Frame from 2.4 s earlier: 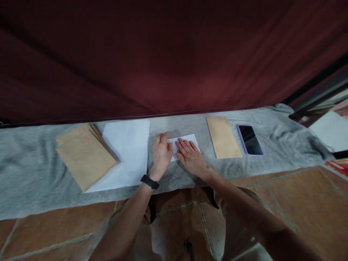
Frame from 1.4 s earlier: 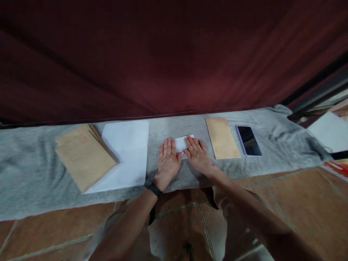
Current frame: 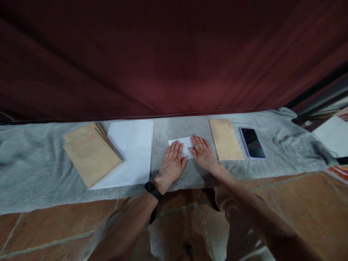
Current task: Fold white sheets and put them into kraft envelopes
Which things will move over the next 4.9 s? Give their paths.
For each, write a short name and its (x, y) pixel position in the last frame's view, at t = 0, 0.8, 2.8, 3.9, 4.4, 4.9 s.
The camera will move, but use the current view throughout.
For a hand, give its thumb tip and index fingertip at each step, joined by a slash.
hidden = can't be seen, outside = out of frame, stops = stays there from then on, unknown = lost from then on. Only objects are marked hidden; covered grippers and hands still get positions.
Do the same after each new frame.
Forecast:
folded white paper sheet: (184, 148) (187, 147) (189, 162) stops
kraft envelope: (92, 157) (92, 157) hidden (86, 157) (145, 153) (162, 146)
right hand: (191, 149)/(192, 138) (186, 153)/(184, 143) (194, 148)/(198, 142) (194, 148)/(197, 142) (189, 144)/(185, 140) (189, 146)/(187, 146)

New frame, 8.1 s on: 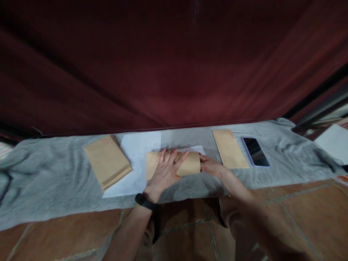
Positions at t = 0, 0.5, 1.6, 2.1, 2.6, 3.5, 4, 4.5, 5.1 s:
folded white paper sheet: (192, 150) (192, 150) (192, 157) (195, 154) (196, 147) (195, 150) (192, 153) stops
kraft envelope: (173, 165) (173, 166) (159, 163) (159, 162) (157, 161) (158, 159) (162, 159) (167, 160) (170, 158)
left hand: (180, 174)/(188, 153) (181, 174)/(188, 153) (168, 172)/(169, 147) (167, 171)/(169, 146) (167, 169)/(167, 144) (168, 167)/(167, 144) (171, 168)/(171, 144) (175, 169)/(177, 146) (177, 169)/(178, 146)
right hand: (192, 165)/(189, 163) (194, 166)/(188, 161) (200, 160)/(205, 154) (204, 153)/(204, 154) (209, 147)/(209, 147) (205, 152)/(204, 154) (200, 151)/(199, 157) (191, 157)/(190, 163) (188, 159)/(188, 164)

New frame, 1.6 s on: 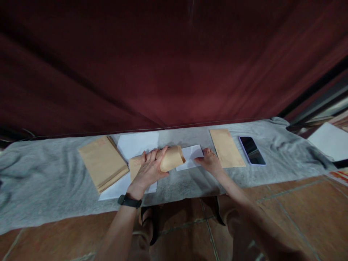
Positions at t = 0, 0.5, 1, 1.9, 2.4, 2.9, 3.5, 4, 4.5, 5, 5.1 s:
folded white paper sheet: (190, 157) (192, 154) (194, 147) (192, 150) (189, 153) (189, 155) (189, 153) (188, 152) (188, 152) (192, 152) hidden
kraft envelope: (156, 163) (156, 163) (155, 161) (155, 160) (159, 159) (164, 160) (167, 159) (167, 159) (167, 158) (169, 155) (175, 148)
left hand: (165, 172)/(166, 148) (165, 172)/(166, 147) (165, 169)/(164, 144) (165, 167)/(164, 144) (168, 169)/(168, 145) (173, 170)/(174, 146) (175, 169)/(176, 146) (175, 168)/(176, 146) (176, 168)/(176, 145) (177, 167)/(176, 145) (180, 165)/(176, 143)
right hand: (197, 159)/(203, 154) (201, 153)/(201, 153) (206, 146)/(207, 147) (202, 152)/(201, 153) (197, 150)/(196, 156) (188, 157)/(187, 163) (186, 159)/(186, 164) (187, 158)/(185, 162) (189, 159)/(192, 156) (189, 156)/(191, 157) (193, 153)/(195, 155)

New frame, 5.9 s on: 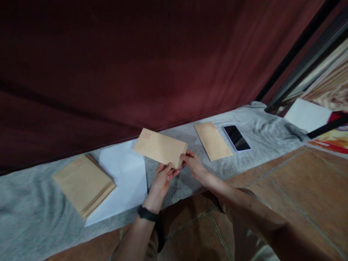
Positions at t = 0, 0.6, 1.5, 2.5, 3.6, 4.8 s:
kraft envelope: (160, 148) (166, 148) (174, 152) stops
left hand: (175, 163)/(172, 161) (175, 167)/(168, 164) (172, 173)/(167, 166) (190, 176)/(183, 162) (195, 188)/(190, 169) (173, 164)/(173, 156)
right hand: (179, 156)/(181, 156) (183, 154)/(185, 153) (189, 160)/(188, 161) (181, 158)/(174, 152) (170, 145)/(170, 137) (176, 173)/(172, 160)

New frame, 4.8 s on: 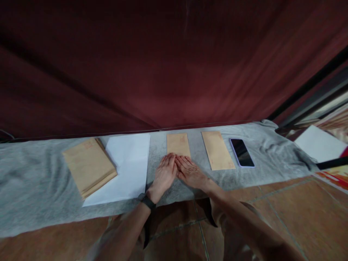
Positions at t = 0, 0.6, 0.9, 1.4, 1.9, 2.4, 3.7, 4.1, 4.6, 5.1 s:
left hand: (175, 165)/(177, 157) (183, 150)/(183, 142) (182, 164)/(185, 154) (186, 172)/(187, 161) (192, 181)/(189, 167) (192, 187)/(187, 169) (188, 189)/(181, 170) (186, 172)/(185, 160) (188, 155)/(188, 146) (189, 148)/(188, 140)
right hand: (176, 175)/(175, 161) (174, 199)/(172, 175) (183, 197)/(173, 185) (190, 173)/(186, 175) (185, 171)/(180, 163) (187, 180)/(184, 165) (187, 185)/(183, 169) (186, 188)/(182, 173) (185, 190)/(182, 173) (186, 191)/(182, 173)

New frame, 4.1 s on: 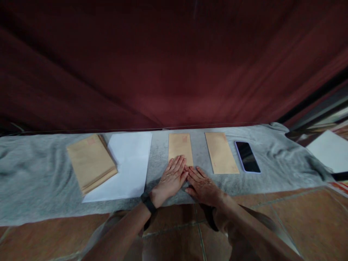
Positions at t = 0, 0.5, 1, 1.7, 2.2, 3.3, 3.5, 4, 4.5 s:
left hand: (187, 173)/(186, 161) (190, 156)/(191, 147) (191, 149)/(190, 140) (182, 178)/(186, 168) (179, 174)/(185, 167) (179, 189)/(182, 175) (178, 189)/(179, 174) (181, 188)/(180, 173) (178, 187)/(181, 174)
right hand: (186, 190)/(183, 175) (185, 192)/(183, 174) (186, 193)/(182, 174) (189, 178)/(182, 173) (189, 173)/(186, 173) (183, 191)/(181, 174) (184, 191)/(184, 173) (190, 188)/(188, 172) (183, 193)/(182, 175)

